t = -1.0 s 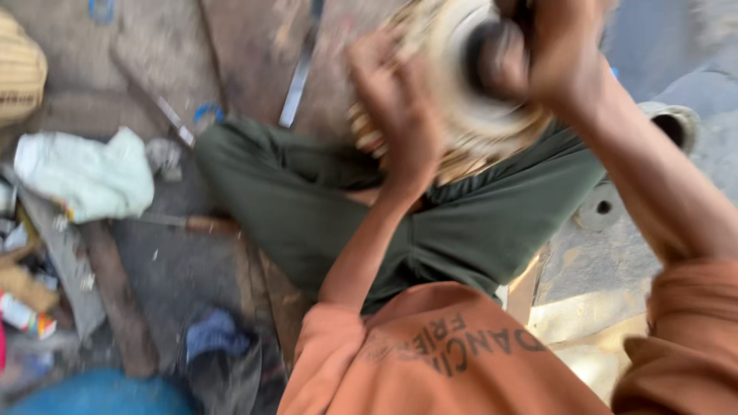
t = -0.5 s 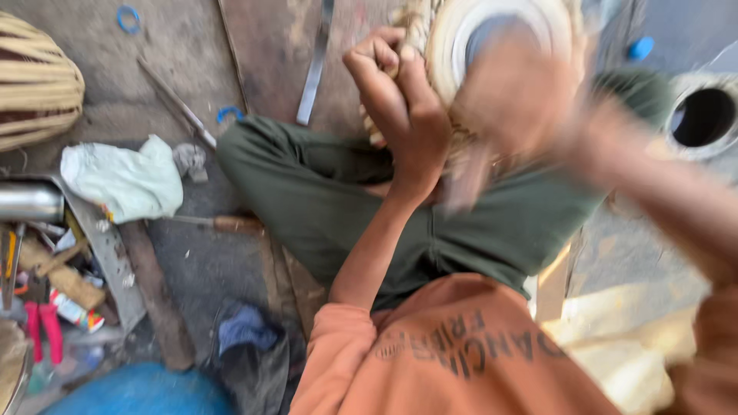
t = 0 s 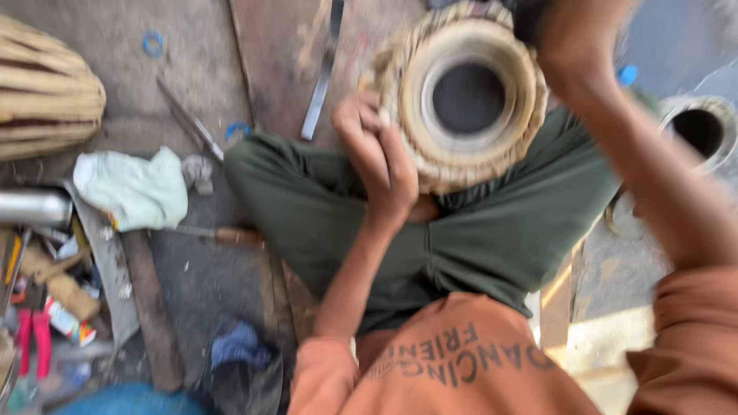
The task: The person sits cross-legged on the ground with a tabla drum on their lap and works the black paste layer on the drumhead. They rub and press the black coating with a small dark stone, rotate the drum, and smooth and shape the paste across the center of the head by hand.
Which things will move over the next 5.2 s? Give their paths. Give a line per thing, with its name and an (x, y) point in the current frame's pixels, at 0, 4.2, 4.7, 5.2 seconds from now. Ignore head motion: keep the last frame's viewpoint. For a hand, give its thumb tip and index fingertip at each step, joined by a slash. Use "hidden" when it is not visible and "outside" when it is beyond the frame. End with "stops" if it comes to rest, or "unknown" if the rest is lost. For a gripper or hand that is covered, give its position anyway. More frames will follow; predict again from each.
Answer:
left hand: (383, 113)/(373, 117) (584, 20)/(573, 36) (533, 44)/(519, 65) unknown

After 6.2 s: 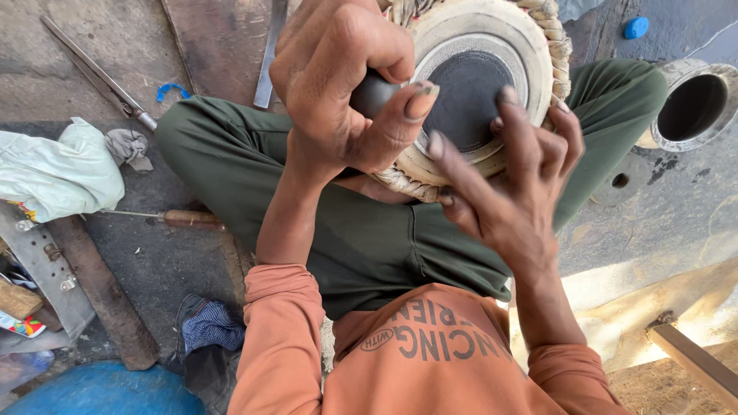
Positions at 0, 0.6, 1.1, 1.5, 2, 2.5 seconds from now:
left hand: (435, 88)/(396, 66) (427, 79)/(389, 70) (425, 79)/(386, 66) (428, 73)/(391, 58) (419, 70)/(391, 60) (424, 41)/(393, 54)
right hand: (434, 217)/(471, 173) (454, 204)/(479, 181) (444, 198)/(457, 168) (443, 190)/(443, 137) (457, 192)/(436, 159) (463, 199)/(453, 150)

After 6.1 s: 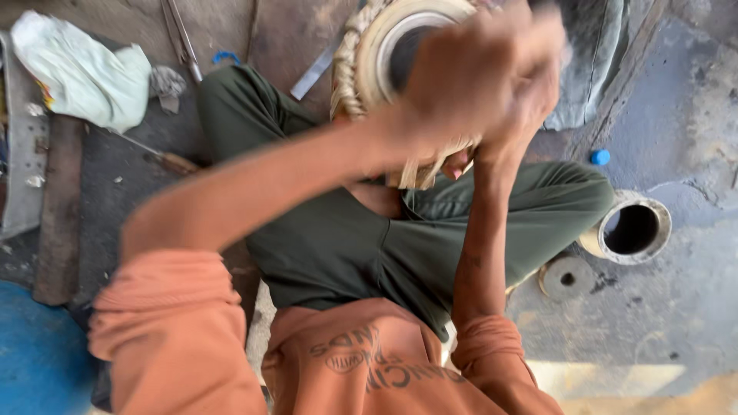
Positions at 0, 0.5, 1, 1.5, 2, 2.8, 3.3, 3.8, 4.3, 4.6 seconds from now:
tabla drum with braided rim and black center: (413, 75) (422, 68) (445, 116) stops
smooth dark rubbing stone: hidden hidden hidden (392, 95) (392, 96) (394, 98) (382, 98) (379, 98) (378, 97) (368, 104)
left hand: (540, 87)/(516, 80) (540, 64)/(511, 62) unknown
right hand: (547, 82)/(527, 46) (515, 95)/(515, 55) (544, 124)/(551, 76) (534, 92)/(546, 51) (498, 86)/(518, 59) (524, 77)/(539, 75) (540, 87)/(551, 66) unknown

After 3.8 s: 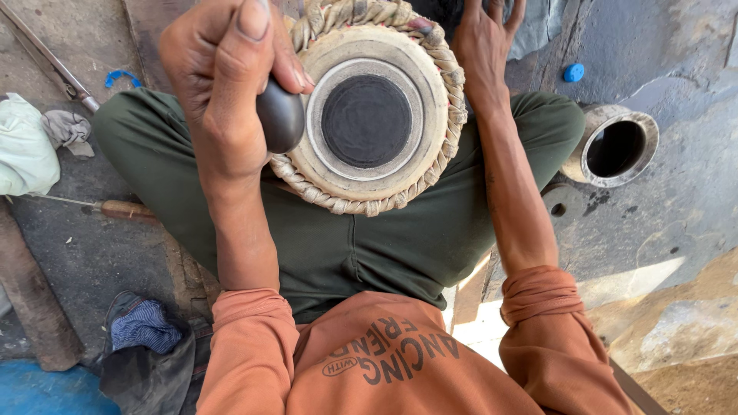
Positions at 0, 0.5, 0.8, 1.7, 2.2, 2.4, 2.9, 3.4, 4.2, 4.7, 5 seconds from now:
smooth dark rubbing stone: (279, 116) (279, 114) (267, 130) (270, 131) (268, 132) (269, 132) (272, 129) (270, 131) (269, 128) stops
left hand: (245, 12)/(280, 87) (242, 8)/(276, 80) (251, 30)/(264, 85) (245, 42)/(258, 85) (245, 46)/(257, 85) (242, 44)/(256, 82) (242, 46)/(260, 86) (245, 37)/(267, 79) (235, 37)/(251, 81) stops

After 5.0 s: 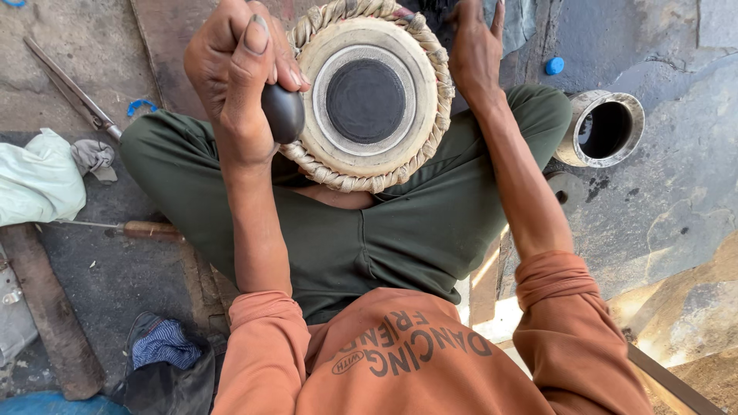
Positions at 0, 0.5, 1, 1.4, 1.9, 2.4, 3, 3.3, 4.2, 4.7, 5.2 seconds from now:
smooth dark rubbing stone: (283, 113) (282, 116) (277, 120) (280, 120) (278, 117) (266, 121) hidden hidden (353, 246) stops
small lump of black paste: hidden hidden hidden hidden hidden hidden (490, 39) (392, 132) (343, 94) (355, 114) (350, 107)
left hand: (253, 31)/(264, 79) (251, 37)/(261, 77) (247, 41)/(254, 79) (250, 39)/(258, 76) (248, 38)/(255, 79) (231, 55)/(237, 91) (396, 259)/(387, 257) (395, 293)/(381, 281) (356, 3)/outside (371, 13)/(375, 5) (361, 2)/(362, 1)
right hand: (454, 21)/(452, 4) (425, 36)/(435, 18) (455, 16)/(457, 6) (438, 33)/(445, 16) (457, 24)/(447, 2) (449, 18)/(449, 7) (506, 58)/(522, 42) (427, 146)/(425, 153) (463, 164)/(488, 170) (397, 173)/(397, 172) (407, 161)/(391, 148)

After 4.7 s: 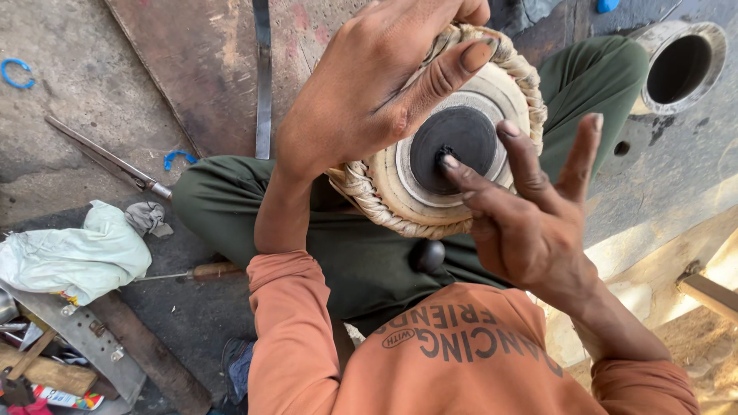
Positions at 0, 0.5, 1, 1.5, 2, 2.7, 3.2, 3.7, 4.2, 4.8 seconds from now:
left hand: (471, 58)/(458, 32) (451, 42)/(445, 33) (446, 85)/(440, 27) (452, 83)/(442, 36) (451, 80)/(437, 36) (453, 74)/(439, 27) stops
right hand: (478, 192)/(478, 190) (490, 179)/(474, 172) (496, 191)/(473, 153) (503, 190)/(470, 159) (498, 184)/(477, 164) (496, 181)/(473, 160) (486, 190)/(466, 169) (481, 190)/(466, 172) (486, 191)/(465, 171) (489, 182)/(474, 156)

